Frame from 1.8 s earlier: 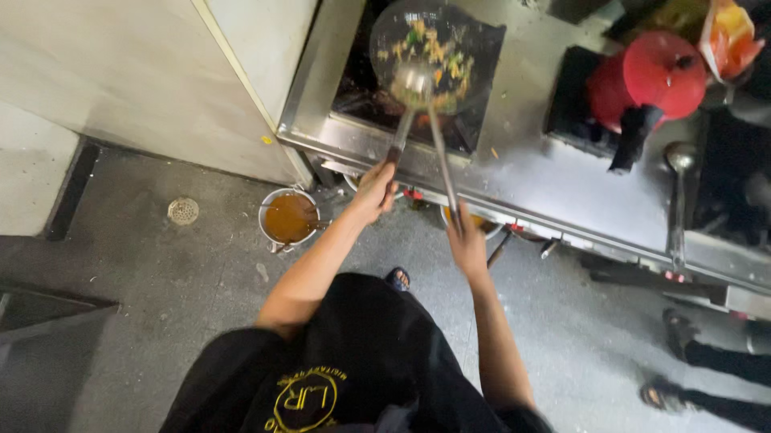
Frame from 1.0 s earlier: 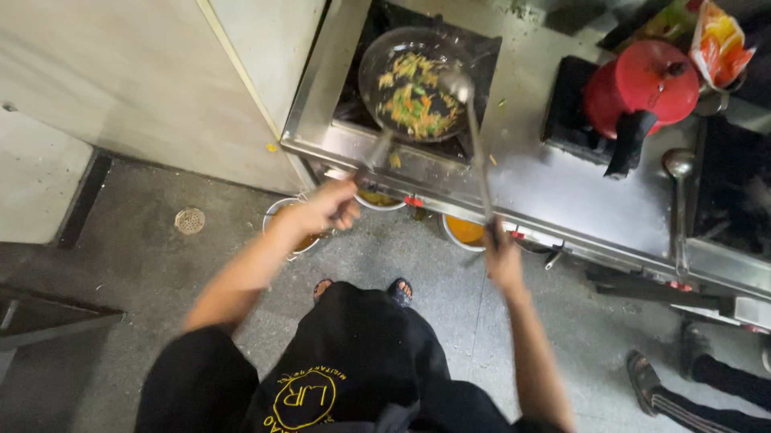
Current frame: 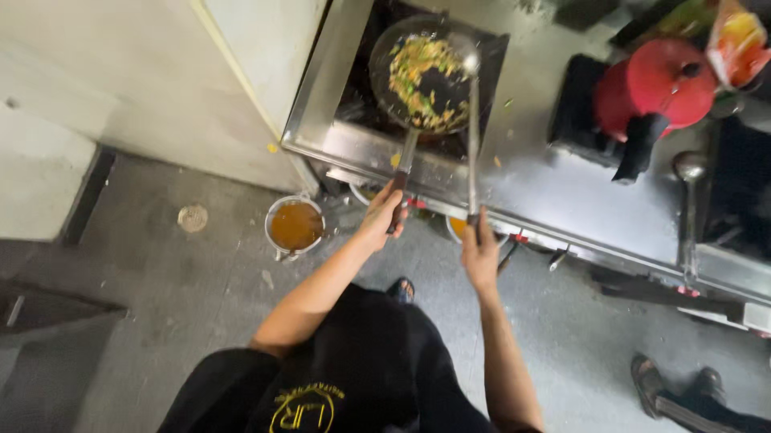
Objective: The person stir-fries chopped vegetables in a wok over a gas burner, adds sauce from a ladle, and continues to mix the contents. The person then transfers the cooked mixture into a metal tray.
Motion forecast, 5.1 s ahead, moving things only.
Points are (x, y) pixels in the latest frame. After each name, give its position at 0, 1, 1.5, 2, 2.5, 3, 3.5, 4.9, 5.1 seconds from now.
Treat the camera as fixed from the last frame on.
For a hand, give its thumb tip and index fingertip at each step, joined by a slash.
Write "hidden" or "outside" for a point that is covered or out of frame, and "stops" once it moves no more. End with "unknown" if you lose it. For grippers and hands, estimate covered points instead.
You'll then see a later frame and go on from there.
black wok with wooden handle: (425, 76) (707, 164) stops
long steel ladle with wooden handle: (472, 142) (516, 137) (555, 411) outside outside outside (594, 387) (608, 343) (611, 357)
left hand: (397, 195)/(397, 179) (392, 207)/(404, 221) (405, 282)/(410, 283) (441, 357)/(440, 368) (495, 398)/(494, 406) (406, 361)/(404, 364) (403, 247)/(401, 246) (413, 175)/(402, 176) (450, 213)/(446, 216)
right hand: (468, 230)/(484, 210) (457, 260)/(472, 251) (442, 412)/(455, 409) outside outside outside outside outside/(525, 423) outside/(522, 422)

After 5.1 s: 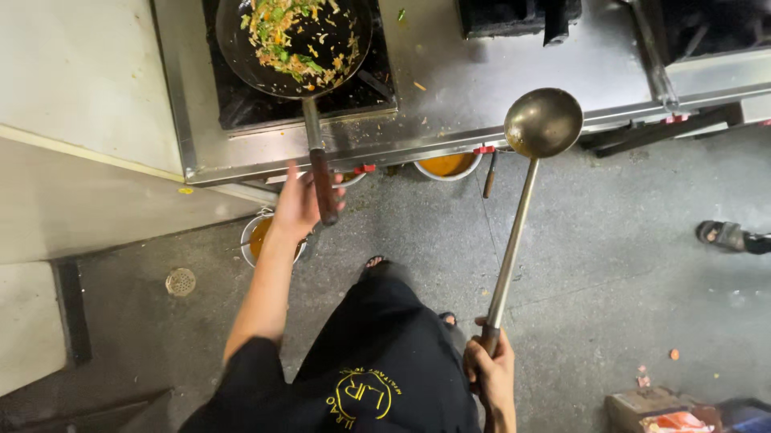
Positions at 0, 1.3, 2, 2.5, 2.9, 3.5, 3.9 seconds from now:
black wok with wooden handle: (294, 34) outside hidden outside outside outside hidden
long steel ladle with wooden handle: (519, 223) outside outside outside outside outside outside
left hand: (319, 184)/(320, 188) outside outside outside outside outside outside
right hand: (469, 344)/(476, 323) outside outside outside outside outside outside

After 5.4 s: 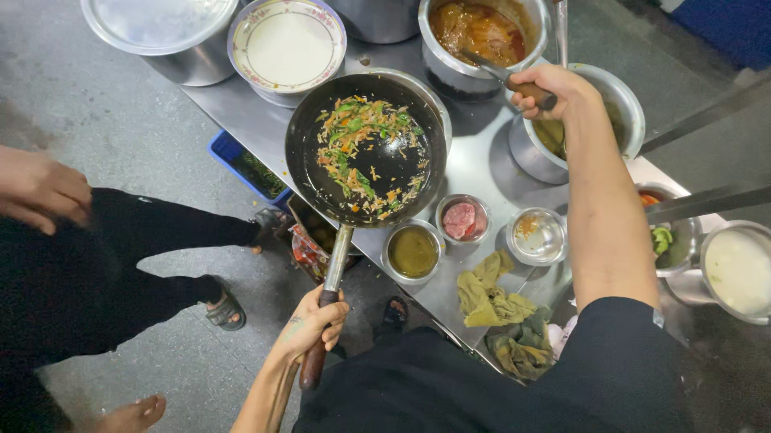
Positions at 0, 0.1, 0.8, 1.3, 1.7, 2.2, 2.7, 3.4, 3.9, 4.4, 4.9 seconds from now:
long steel ladle with wooden handle: (492, 70) (493, 71) (458, 90) (449, 91) (449, 101) (454, 107) (455, 110) (468, 113) (483, 107) (489, 98) (502, 100)
left hand: (346, 306)/(340, 304) (347, 306)/(341, 303) (349, 304)/(341, 299) (354, 306)/(348, 304) (355, 305)/(347, 301) (353, 304)/(347, 299) (354, 299)/(349, 294) (354, 293)/(351, 289) (351, 288)/(345, 285) (351, 293)/(346, 290) (352, 298)/(350, 294)
right hand: (516, 76)/(519, 83) (514, 79)/(517, 86) (460, 121)/(463, 124) (446, 130)/(449, 129) (449, 147)/(454, 144) (457, 160)/(459, 152) (458, 167)/(458, 155) (462, 174)/(472, 143) (501, 147)/(496, 138) (528, 123)/(523, 128) (539, 130)/(534, 135)

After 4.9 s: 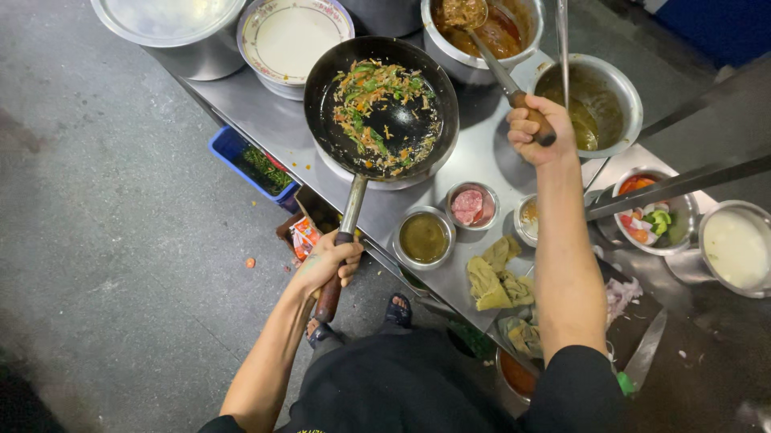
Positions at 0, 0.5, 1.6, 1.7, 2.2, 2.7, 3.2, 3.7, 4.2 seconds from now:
black wok with wooden handle: (381, 111) (387, 112) (384, 113) (389, 125) (378, 117) (365, 111) (369, 109) (371, 114) (373, 118)
long steel ladle with wooden handle: (496, 70) (508, 128) (479, 154) (487, 154) (522, 71) (506, 58) (490, 61) (486, 61) (464, 67)
right hand: (530, 97)/(526, 101) (571, 194)/(552, 183) (513, 268)/(523, 224) (522, 259)/(527, 214) (529, 128)/(541, 96) (522, 75)/(523, 79) (517, 73)/(516, 79) (504, 82)/(507, 84) (470, 104)/(474, 94)

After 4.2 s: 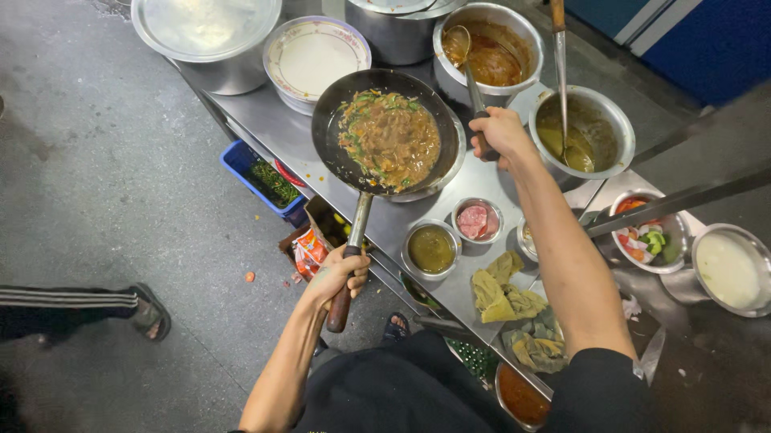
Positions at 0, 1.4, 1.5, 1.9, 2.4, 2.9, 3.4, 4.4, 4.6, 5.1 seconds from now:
black wok with wooden handle: (385, 132) (383, 136) (383, 137) (381, 134) (381, 135) (383, 133) (385, 133) (390, 140) (388, 132) (382, 154)
long steel ladle with wooden handle: (472, 87) (463, 112) (463, 112) (465, 112) (466, 115) (476, 114) (501, 110) (490, 153) (495, 145) (489, 168)
left hand: (368, 259)/(363, 258) (366, 268)/(362, 265) (366, 268)/(362, 265) (367, 267)/(360, 265) (367, 267)/(361, 267) (367, 267)/(361, 268) (367, 260)/(363, 260) (396, 267)/(390, 266) (396, 269)/(388, 269) (401, 285)/(393, 284)
right hand: (477, 121)/(481, 112) (456, 177)/(474, 145) (455, 177)/(473, 145) (459, 178)/(478, 147) (460, 181)/(480, 150) (481, 174)/(495, 146) (529, 145)/(524, 148) (551, 235)/(548, 194) (558, 239)/(553, 198) (555, 266)/(548, 229)

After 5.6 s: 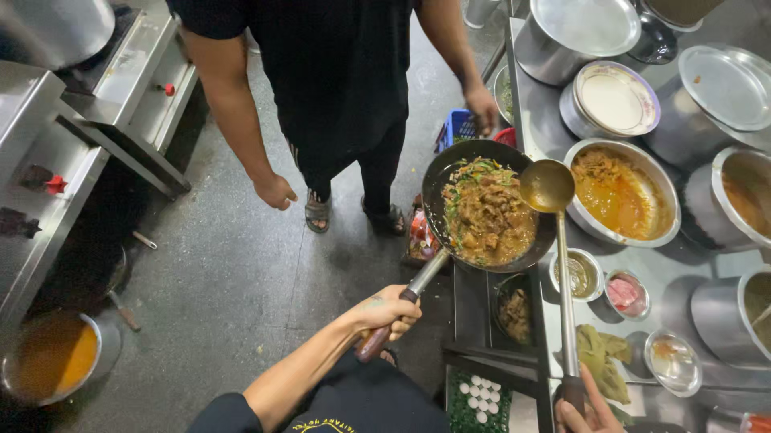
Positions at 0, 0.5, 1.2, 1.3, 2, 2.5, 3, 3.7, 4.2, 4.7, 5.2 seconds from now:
black wok with wooden handle: (488, 207) (475, 211) (429, 229) (420, 228) (387, 229) (346, 259) (23, 339) outside outside stops
long steel ladle with wooden handle: (564, 289) (590, 300) (534, 335) (520, 336) (470, 333) (433, 297) (116, 344) outside outside outside outside
left hand: (418, 310)/(414, 304) (426, 355)/(423, 351) (402, 420)/(394, 410) (399, 426)/(390, 417) outside/(366, 427) outside outside outside outside outside outside
right hand: (561, 400)/(579, 362) outside/(643, 381) outside/(586, 411) outside/(574, 415) outside/(531, 404) (514, 397)/(502, 354) (241, 376)/(214, 337) (54, 426)/(19, 398) outside outside outside

